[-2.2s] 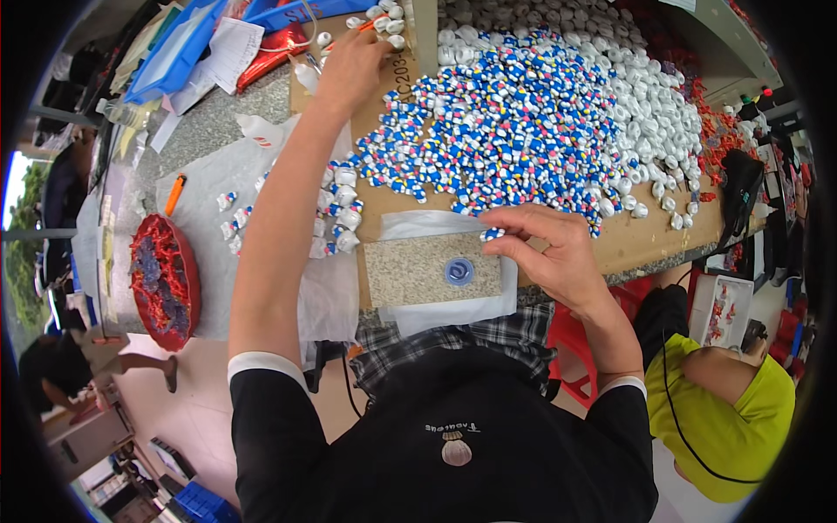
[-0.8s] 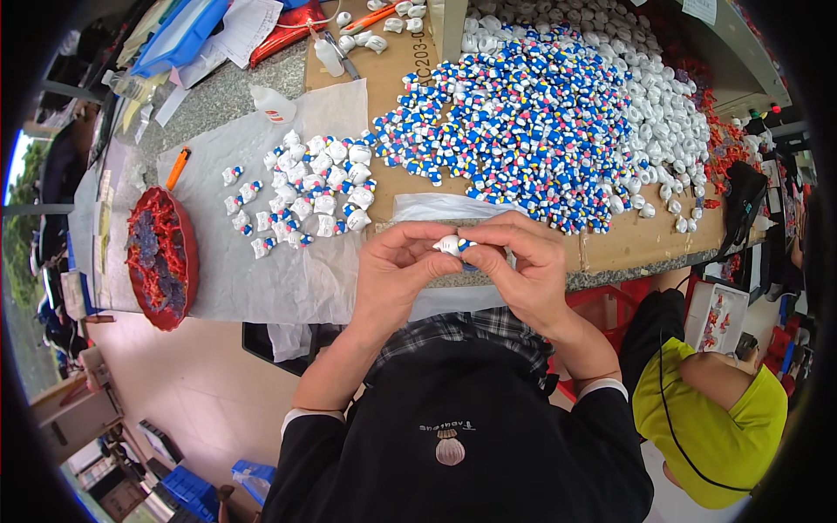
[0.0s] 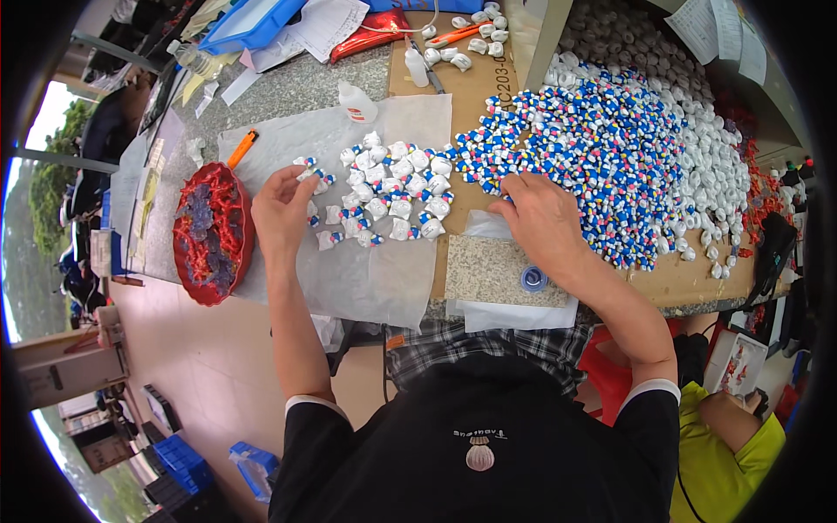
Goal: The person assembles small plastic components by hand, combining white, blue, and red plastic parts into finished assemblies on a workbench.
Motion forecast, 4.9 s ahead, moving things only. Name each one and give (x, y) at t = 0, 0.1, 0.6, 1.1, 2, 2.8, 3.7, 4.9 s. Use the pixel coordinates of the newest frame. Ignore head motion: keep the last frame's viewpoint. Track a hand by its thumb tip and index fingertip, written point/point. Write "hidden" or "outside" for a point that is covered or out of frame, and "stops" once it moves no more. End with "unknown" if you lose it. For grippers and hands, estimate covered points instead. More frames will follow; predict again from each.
white plastic figurine head: (301, 163) (310, 163) (327, 160) stops
blue plastic figurine body: (311, 161) (324, 162) (338, 160) stops
white plastic figurine head: hidden hidden hidden hidden (516, 260) (368, 172) hidden hidden
blue plastic figurine body: hidden hidden (522, 196) (527, 277) (532, 263) (383, 175) hidden hidden
blue plastic figurine body: hidden hidden hidden hidden hidden hidden (559, 241) (541, 272)
left hand: (313, 178)/(303, 169) (315, 166)/(306, 158) (467, 82)/(456, 66) (472, 60)/(463, 43) (516, 275)/(518, 247) (380, 179)/(367, 168) (469, 47)/(476, 32) (504, 285)/(499, 248)
right hand: (501, 205)/(510, 197) (514, 203)/(514, 195) (538, 209)/(531, 193) (545, 290)/(537, 285) (538, 275)/(534, 257) (506, 193)/(500, 184) (560, 249)/(559, 232) (548, 280)/(544, 262)

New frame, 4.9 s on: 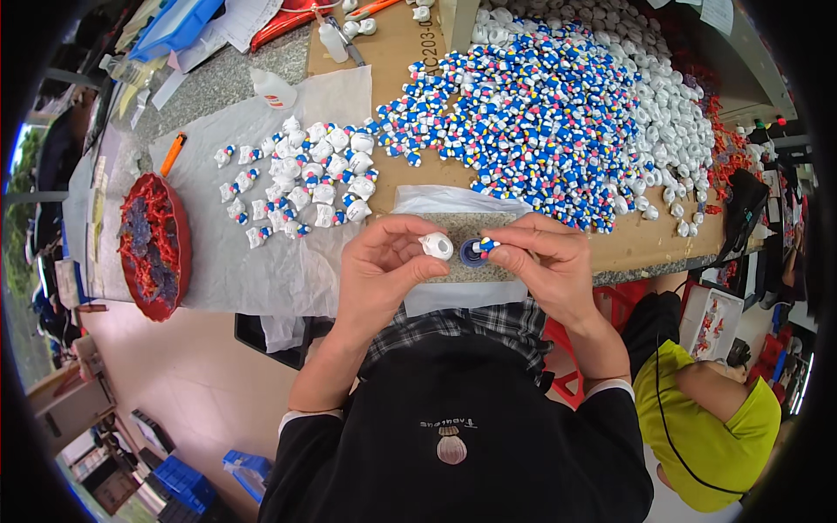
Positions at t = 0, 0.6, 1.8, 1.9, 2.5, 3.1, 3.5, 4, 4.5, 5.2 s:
blue plastic figurine body: (484, 246) (451, 244) hidden hidden hidden hidden hidden hidden hidden hidden
white plastic figurine head: hidden hidden hidden hidden (416, 230) (458, 250) (375, 209) hidden hidden hidden
blue plastic figurine body: hidden hidden (474, 249) (475, 251) (486, 239) (475, 249) (397, 207) hidden hidden hidden
blue plastic figurine body: hidden hidden hidden hidden hidden hidden hidden (426, 147) (487, 196) (470, 256)
left hand: (442, 265)/(431, 225) (442, 266)/(433, 230) (391, 25)/(386, 19) (402, 28)/(397, 19) (421, 241)/(422, 200) (461, 265)/(460, 230) (381, 221)/(370, 192) (292, 147)/(276, 127) (377, 25)/(371, 29) (382, 160)/(406, 142)
right hand: (492, 254)/(486, 235) (460, 254)/(453, 228) (495, 247)/(490, 234) (493, 255)/(485, 243) (497, 248)/(490, 230) (477, 256)/(470, 239) (435, 214)/(428, 192) (438, 152)/(432, 146) (485, 210)/(480, 188) (499, 264)/(484, 253)

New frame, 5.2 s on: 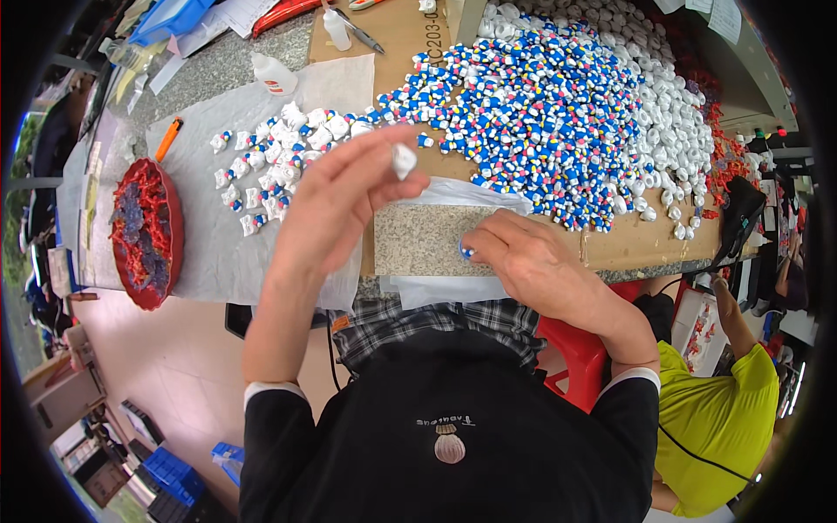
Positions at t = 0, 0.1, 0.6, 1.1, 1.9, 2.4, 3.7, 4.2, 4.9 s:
white plastic figurine head: (403, 161) (391, 194) (447, 236) (449, 246) hidden hidden hidden hidden hidden
white plastic figurine head: hidden hidden hidden hidden hidden hidden (412, 209) (451, 234) (373, 186)
blue plastic figurine body: (425, 140) (425, 140) (425, 140) (425, 140) (426, 141) (427, 141) (469, 249) (479, 235) (396, 187)
left hand: (382, 150)/(406, 132) (389, 197)/(397, 168) (443, 252)/(444, 214) (450, 260)/(452, 228) (320, 158)/(313, 140) (328, 112)/(322, 96) (413, 220)/(409, 184) (452, 250)/(448, 215) (385, 203)/(374, 173)
right hand: (496, 260)/(482, 248) (491, 258)/(483, 245) (480, 240)/(476, 229) (476, 254)/(471, 237) (423, 155)/(419, 145) (444, 152)/(434, 139) (486, 258)/(478, 248) (490, 238)/(482, 222) (449, 185)/(441, 168)

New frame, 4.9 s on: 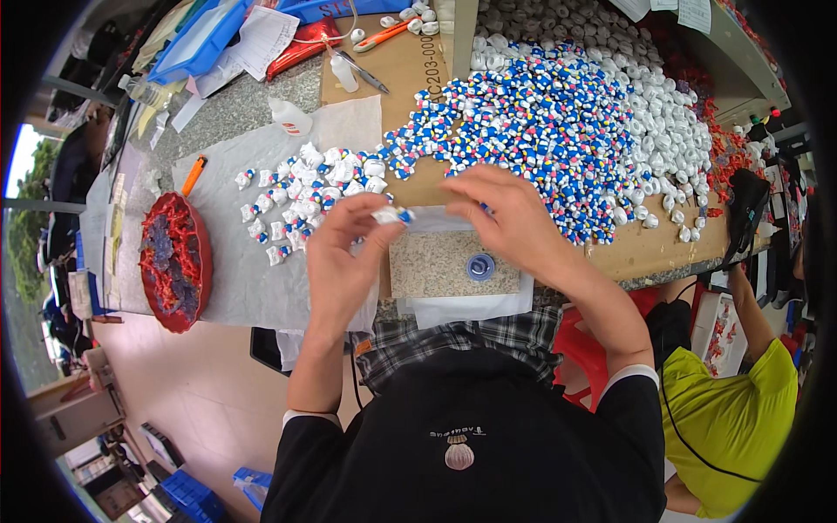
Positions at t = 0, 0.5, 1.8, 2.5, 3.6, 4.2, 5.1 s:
white plastic figurine head: hidden hidden (459, 263) (429, 270) (403, 241) (331, 207) (408, 183)
blue plastic figurine body: hidden (470, 172) (484, 258) (472, 268) (422, 240) (348, 209) (422, 183)
left hand: (398, 230)/(386, 204) (384, 127)/(373, 111) (465, 266)/(470, 250) (429, 281)/(429, 250) (412, 251)/(401, 224) (333, 217)/(330, 192) (405, 59)/(405, 54)
right hand: (455, 211)/(446, 196) (475, 184)/(466, 172) (498, 259)/(484, 237) (495, 273)/(480, 264) (440, 233)/(430, 219) (433, 193)/(421, 181) (511, 229)/(504, 212)

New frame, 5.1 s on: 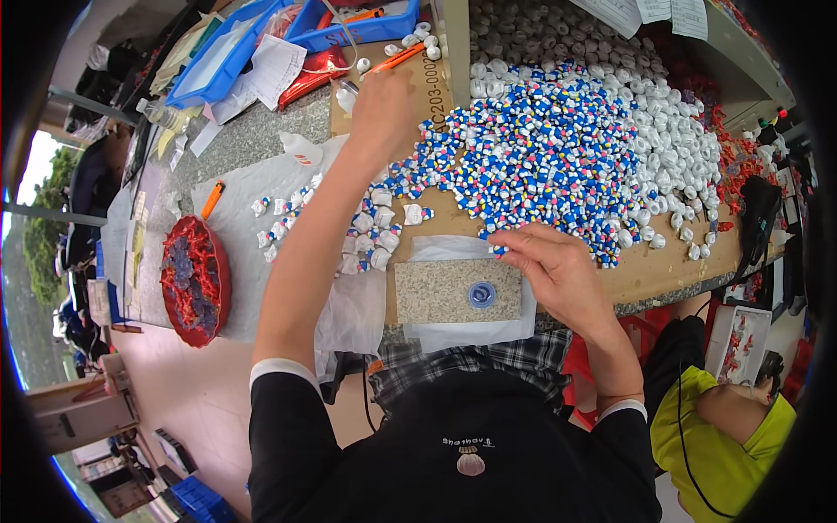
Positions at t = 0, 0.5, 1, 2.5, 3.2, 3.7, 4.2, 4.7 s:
white plastic figurine head: hidden hidden (425, 149) (457, 290) (432, 278) hidden hidden hidden
blue plastic figurine body: (498, 250) (482, 295) (480, 290) (477, 293) (448, 284) hidden hidden hidden
left hand: (407, 87)/(408, 82) (394, 41)/(388, 36) (428, 161)/(427, 136) (458, 302)/(458, 276) (433, 285)/(428, 259) (328, 222)/(316, 208) (387, 131)/(381, 115) (394, 56)/(387, 56)
right hand: (508, 256)/(502, 240) (501, 306)/(493, 291) (494, 299)/(491, 285) (486, 300)/(481, 284) (460, 290)/(454, 273) (409, 191)/(390, 170) (443, 177)/(438, 165) (448, 186)/(431, 177)

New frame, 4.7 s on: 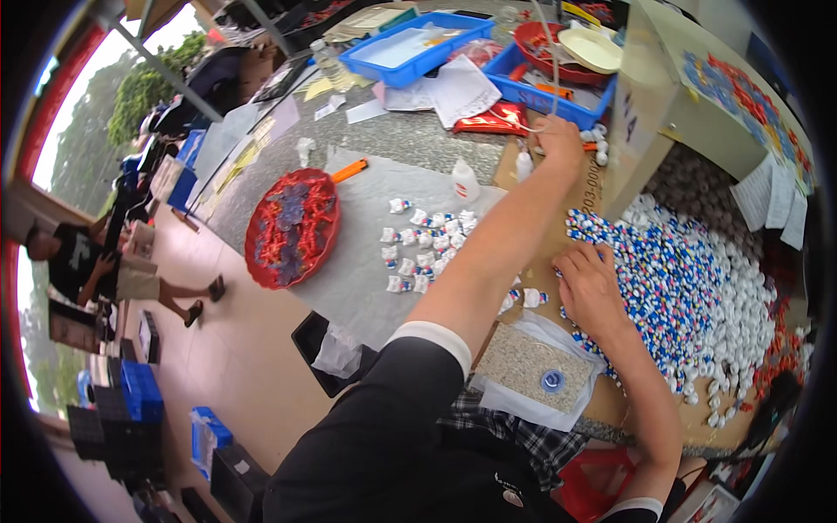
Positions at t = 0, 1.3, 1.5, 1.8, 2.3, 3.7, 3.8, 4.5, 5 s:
white plastic figurine head: hidden (542, 379) (522, 371) (523, 371) (534, 372) hidden hidden (553, 205) (553, 205)
blue plastic figurine body: hidden (577, 383) (561, 377) (555, 380) (577, 377) (549, 226) stops
blue plastic figurine body: hidden hidden hidden hidden hidden (578, 299) (581, 302) (596, 344) (591, 360)
left hand: (565, 136)/(558, 132) (543, 388)/(554, 367) (519, 382)/(528, 358) (516, 381)/(529, 359) (531, 383)/(538, 359) (579, 169)/(575, 158) (582, 159)/(581, 148) (587, 152)/(592, 145) (590, 135)/(588, 129)
right hand: (569, 279)/(561, 265) (569, 391)/(575, 372) (563, 389)/(567, 372) (552, 393)/(556, 380) (566, 386)/(572, 369) (581, 310)/(584, 291) (584, 313)/(586, 295) (599, 354)/(603, 337) (592, 369)/(596, 355)

